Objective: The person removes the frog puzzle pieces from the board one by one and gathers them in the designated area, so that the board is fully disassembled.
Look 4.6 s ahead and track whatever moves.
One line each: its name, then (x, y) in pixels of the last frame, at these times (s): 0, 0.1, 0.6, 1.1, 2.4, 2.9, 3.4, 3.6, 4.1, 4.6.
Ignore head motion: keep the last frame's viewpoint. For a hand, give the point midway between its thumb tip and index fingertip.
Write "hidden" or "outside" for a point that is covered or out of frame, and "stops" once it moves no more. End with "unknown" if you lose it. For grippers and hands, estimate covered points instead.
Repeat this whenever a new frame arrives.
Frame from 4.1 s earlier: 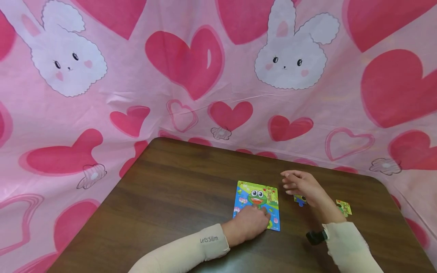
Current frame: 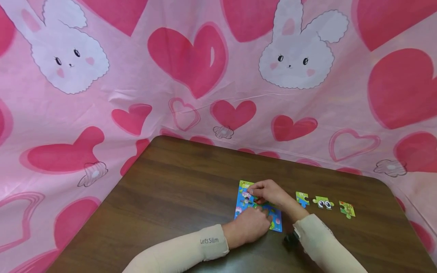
blue puzzle piece with pink lotus: (248, 195) (250, 193) (259, 190) (273, 189) (301, 211) (304, 217) stops
right hand: (248, 193) (250, 190) (261, 187) (277, 186) (306, 207) (310, 214) (314, 216) (314, 216) (312, 208) (300, 198)

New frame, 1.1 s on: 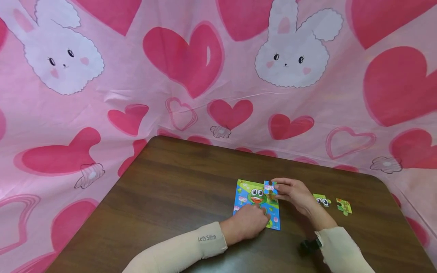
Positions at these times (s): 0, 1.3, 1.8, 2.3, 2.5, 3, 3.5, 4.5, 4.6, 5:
blue puzzle piece with pink lotus: (270, 187) (299, 209) (301, 214) stops
right hand: (274, 184) (304, 205) (308, 211) (312, 214) (312, 214) (309, 206) (298, 196) (271, 190) (268, 190) (255, 191)

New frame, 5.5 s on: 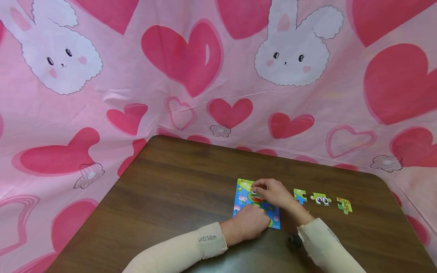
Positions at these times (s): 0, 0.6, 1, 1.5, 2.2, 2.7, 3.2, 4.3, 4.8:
puzzle piece with frog's red mouth: (256, 199) (256, 199) (256, 199) (257, 198) (257, 197) (258, 196) (267, 193) (298, 197) (313, 203)
right hand: (253, 191) (252, 190) (252, 191) (254, 192) (253, 197) (255, 192) (265, 185) (297, 188) (312, 194)

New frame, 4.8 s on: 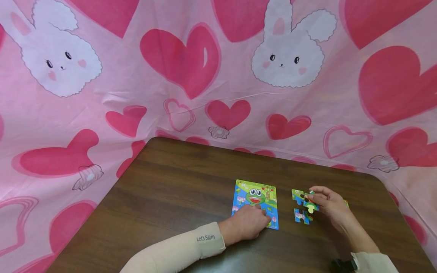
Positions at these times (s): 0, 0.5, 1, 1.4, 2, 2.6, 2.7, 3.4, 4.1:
puzzle piece with frog's red mouth: (311, 203) (322, 217) (324, 225) stops
right hand: (309, 195) (321, 206) (322, 214) (326, 213) (328, 212) (328, 204) (325, 202) (306, 195) (279, 189)

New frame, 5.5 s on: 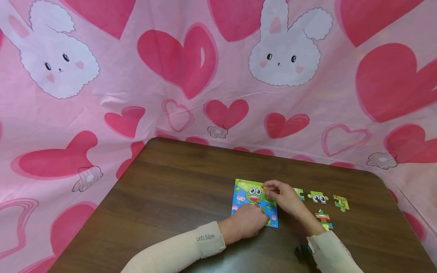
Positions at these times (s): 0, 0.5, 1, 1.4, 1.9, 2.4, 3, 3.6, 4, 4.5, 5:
blue and green puzzle piece: (269, 203) (269, 203) (268, 202) (268, 201) (270, 198) (277, 195) (290, 197) (314, 203) (326, 210) (339, 216) (350, 223)
right hand: (266, 192) (267, 199) (265, 200) (266, 197) (269, 192) (276, 191) (290, 193) (316, 202) (327, 208) (341, 215) (351, 220)

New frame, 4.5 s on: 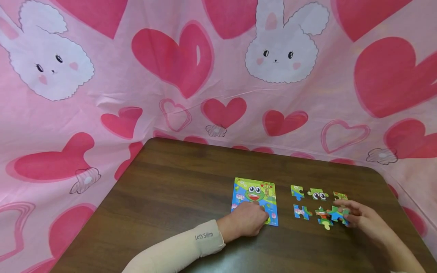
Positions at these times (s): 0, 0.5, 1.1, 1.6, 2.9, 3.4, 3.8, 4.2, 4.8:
blue and green puzzle piece: (339, 214) (350, 221) (352, 224) stops
left hand: (262, 225) (263, 225) (263, 224) (263, 225) (266, 230) (265, 233) (268, 235) stops
right hand: (341, 212) (351, 217) (357, 220) (358, 218) (326, 200) (299, 192) (277, 193) (257, 192) (244, 193)

